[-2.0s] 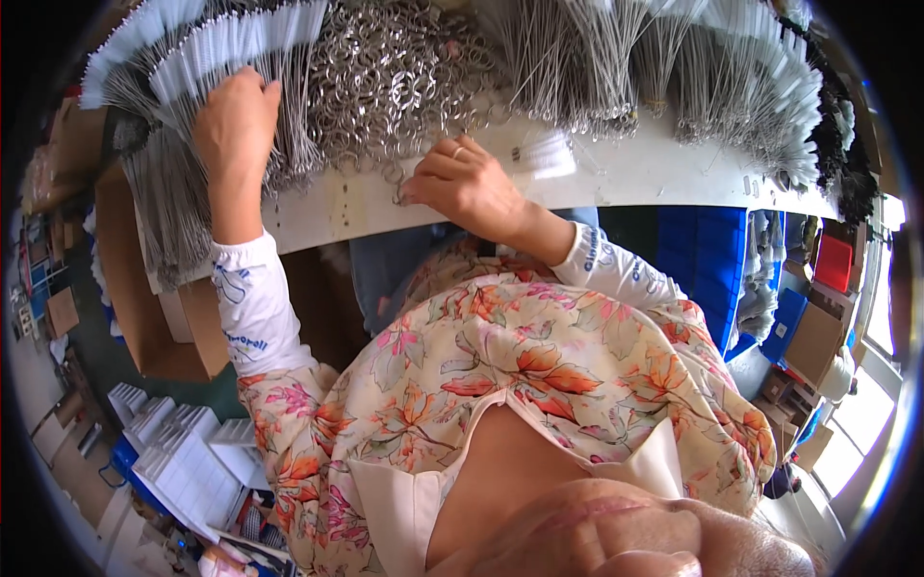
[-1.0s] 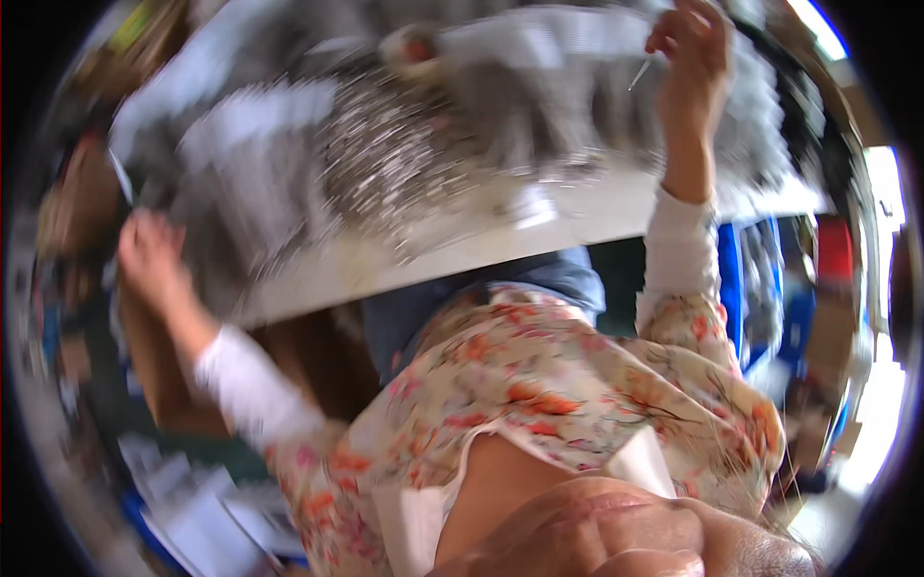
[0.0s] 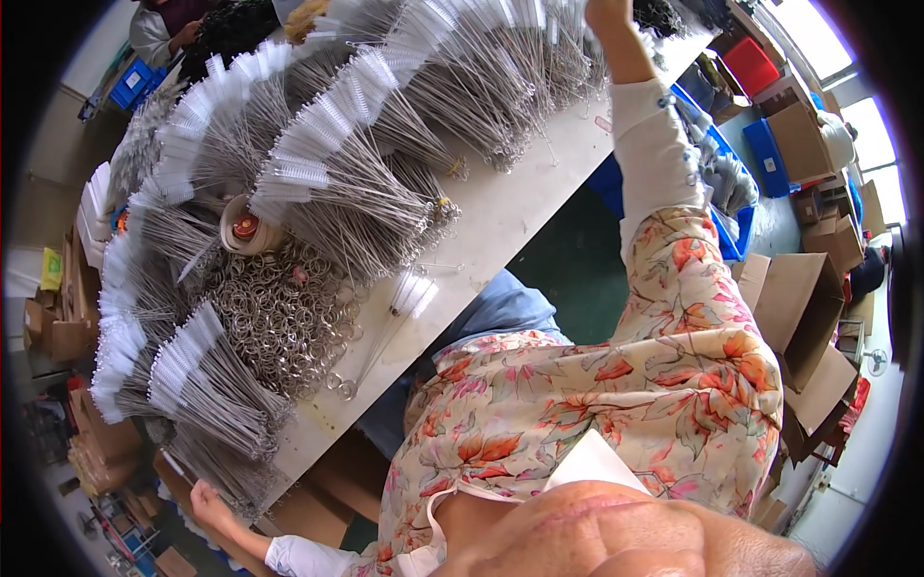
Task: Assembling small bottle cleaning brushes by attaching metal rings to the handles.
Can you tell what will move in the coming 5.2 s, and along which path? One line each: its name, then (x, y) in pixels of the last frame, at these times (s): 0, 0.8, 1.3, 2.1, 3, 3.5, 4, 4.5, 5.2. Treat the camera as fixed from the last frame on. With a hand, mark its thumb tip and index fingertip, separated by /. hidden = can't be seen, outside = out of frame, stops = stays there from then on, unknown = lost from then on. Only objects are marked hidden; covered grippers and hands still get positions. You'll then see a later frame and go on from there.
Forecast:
set of white wire brushes on a metal ring: (393, 323) (393, 323) (393, 323) (393, 323) (393, 323) (393, 323) (392, 321) (347, 402) (337, 414)
bunch of white wire brushes: (178, 467) (158, 502) (183, 464) (213, 422) (448, 321) (488, 286) (440, 287) (413, 352) (379, 361)
left hand: (202, 482)/(201, 480) (199, 488)/(195, 466) (231, 435)/(240, 418) (247, 420)/(260, 407) (404, 324)/(387, 315) (432, 373)/(415, 365) (343, 391)/(339, 392) (314, 420)/(309, 407) (281, 421)/(261, 396)
right hand: outside outside outside outside (367, 252)/(348, 271) (438, 357)/(435, 353) (384, 375)/(379, 374) (342, 407)/(346, 404) (307, 417)/(305, 407)

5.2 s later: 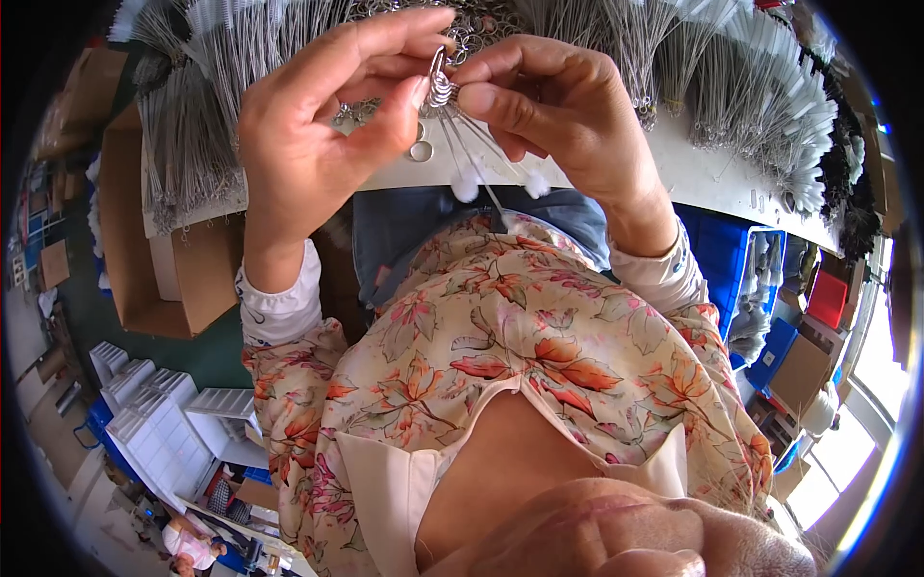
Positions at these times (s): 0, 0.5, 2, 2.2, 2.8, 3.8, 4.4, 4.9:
set of white wire brushes on a metal ring: (462, 144) (458, 127) (314, 242) (296, 244) hidden hidden hidden hidden
bunch of white wire brushes: (494, 151) (460, 128) (313, 242) (296, 244) hidden hidden hidden hidden
left hand: (409, 79)/(431, 29) (454, 71)/(455, 64) (350, 208)/(348, 200) (216, 260)/(215, 255) outside outside unknown
right hand: (465, 103)/(455, 95) (501, 84)/(485, 81) (439, 183)/(429, 175) (433, 177)/(427, 173) outside unknown

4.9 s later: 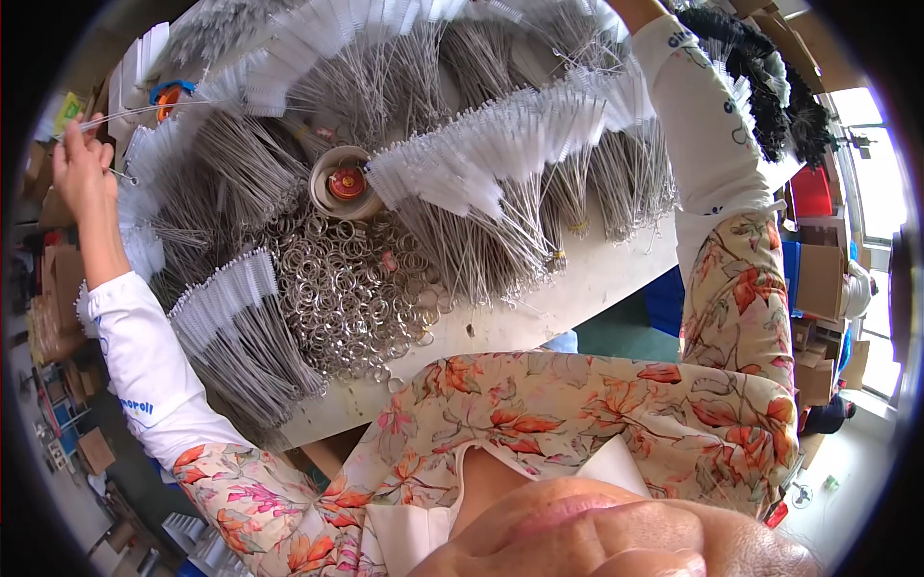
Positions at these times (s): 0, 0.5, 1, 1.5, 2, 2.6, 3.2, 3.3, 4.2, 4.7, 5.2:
set of white wire brushes: (123, 115) (160, 147) (238, 208) (388, 307) (487, 319) (517, 332) (578, 302) (551, 337) (525, 376) (440, 411) (401, 401)
metal ring: hidden hidden hidden hidden (393, 379) (393, 379) hidden hidden (412, 386) (402, 437) (388, 427)
left hand: (73, 122)/(84, 111) (214, 107)/(214, 113) (116, 134)/(142, 118) (317, 293)/(315, 279) (460, 378)/(457, 379) (456, 384)/(450, 371) (428, 327)/(422, 322) (408, 340)/(402, 335) (420, 386)/(417, 375) (403, 436)/(391, 427) (377, 430)/(371, 418)
right hand: outside (485, 23)/(503, 17) outside (274, 267)/(240, 294) (463, 328)/(450, 343) (480, 350)/(483, 345) (495, 348)/(494, 344) (472, 365)/(471, 360) (449, 430)/(441, 427) (422, 452)/(417, 451) (404, 430)/(399, 419)

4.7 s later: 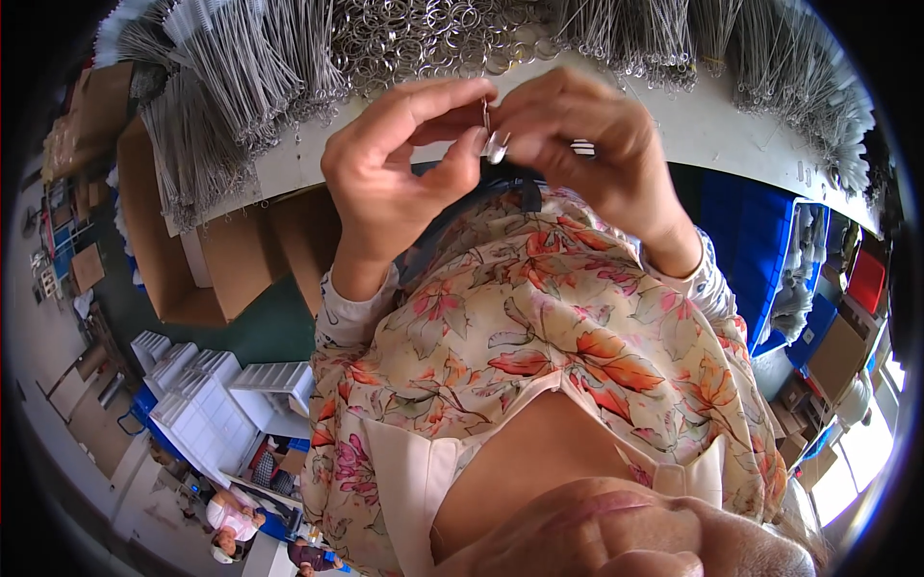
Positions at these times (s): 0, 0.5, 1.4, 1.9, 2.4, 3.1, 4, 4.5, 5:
set of white wire brushes: (534, 147) (478, 118) (580, 127) (541, 103) stops
metal ring: (487, 118) (463, 103) (435, 125) (429, 131) stops
bunch of white wire brushes: hidden hidden hidden hidden (165, 94) hidden (134, 147) (244, 123) (559, 158)
left hand: (482, 128)/(483, 81) (441, 106)/(451, 63) (406, 72)/(411, 46) (299, 3)/(285, 6) (185, 106)/(173, 124) (172, 147)/(170, 151) (145, 174)/(155, 166) (455, 9)/outside (576, 110)/(600, 89)
right hand: (511, 156)/(507, 145) (493, 110)/(485, 106) (477, 104)/(462, 94) outside outside (778, 12)/(783, 16) unknown

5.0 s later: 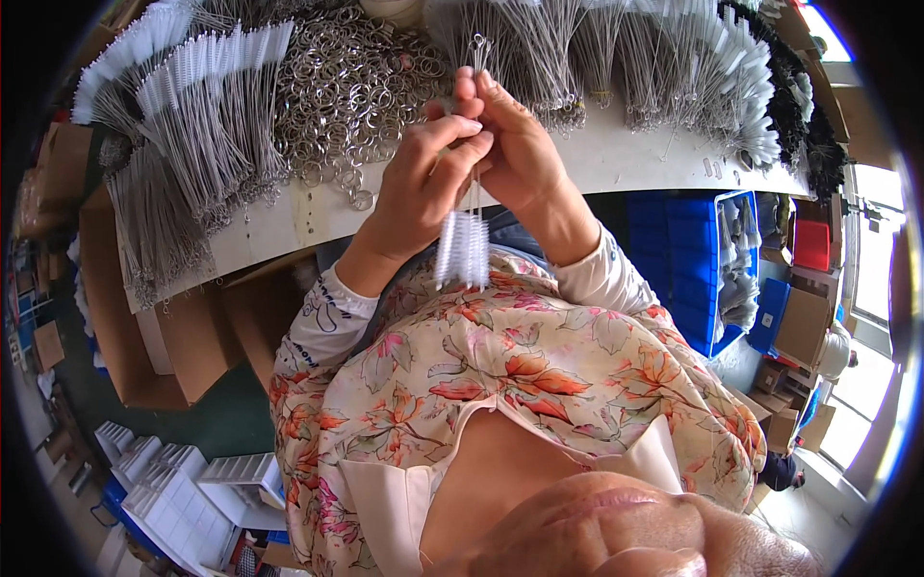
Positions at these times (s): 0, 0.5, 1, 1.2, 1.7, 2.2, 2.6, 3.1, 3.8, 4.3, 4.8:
set of white wire brushes: (455, 163) (455, 163) (455, 163) (480, 158) (422, 171) (396, 170) (412, 157) (401, 162) (390, 179) (239, 342) (291, 294)
metal ring: (361, 199) (361, 199) (361, 199) (365, 198) (366, 173) (362, 162) (359, 125) (372, 114) (355, 143) (214, 333) hidden
bunch of white wire brushes: (466, 202) (429, 193) (580, 172) (522, 175) (488, 172) (422, 182) (414, 160) (401, 165) (388, 195) (234, 362) (290, 297)
left hand: (475, 159)/(490, 138) (414, 202)/(405, 173) (363, 207)/(347, 211) (355, 193)/(345, 197) (350, 175)/(365, 150) (347, 168)/(358, 131) (329, 142)/(334, 86) (346, 118)/(354, 97) (324, 144)/(341, 127) (199, 309)/(220, 306) (330, 254)/(326, 246)
right hand: (489, 79)/(461, 78) (416, 189)/(410, 198) (500, 186)/(497, 181) (419, 199)/(415, 195) (408, 185)/(402, 182) (403, 178)/(396, 182) (382, 113)/(374, 118) (406, 134)/(394, 124) (393, 157)/(379, 148) (373, 199)/(361, 192) (379, 232)/(373, 228)

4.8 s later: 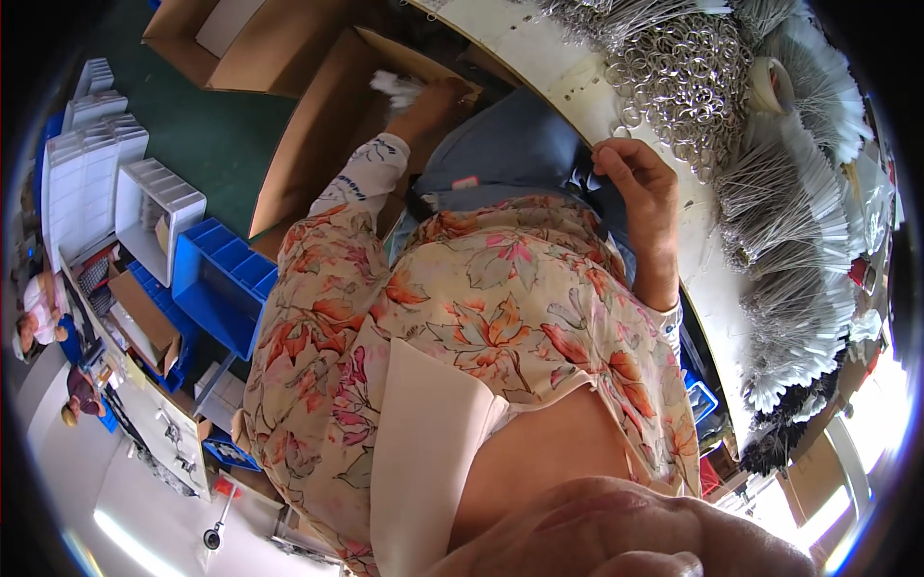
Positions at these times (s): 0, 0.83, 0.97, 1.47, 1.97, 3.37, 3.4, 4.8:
right hand: (603, 156)/(597, 146) (818, 189)/(820, 174) (850, 189)/(848, 172) (806, 74)/(803, 82) (876, 193)/(871, 193) (880, 196)/(879, 190) unknown

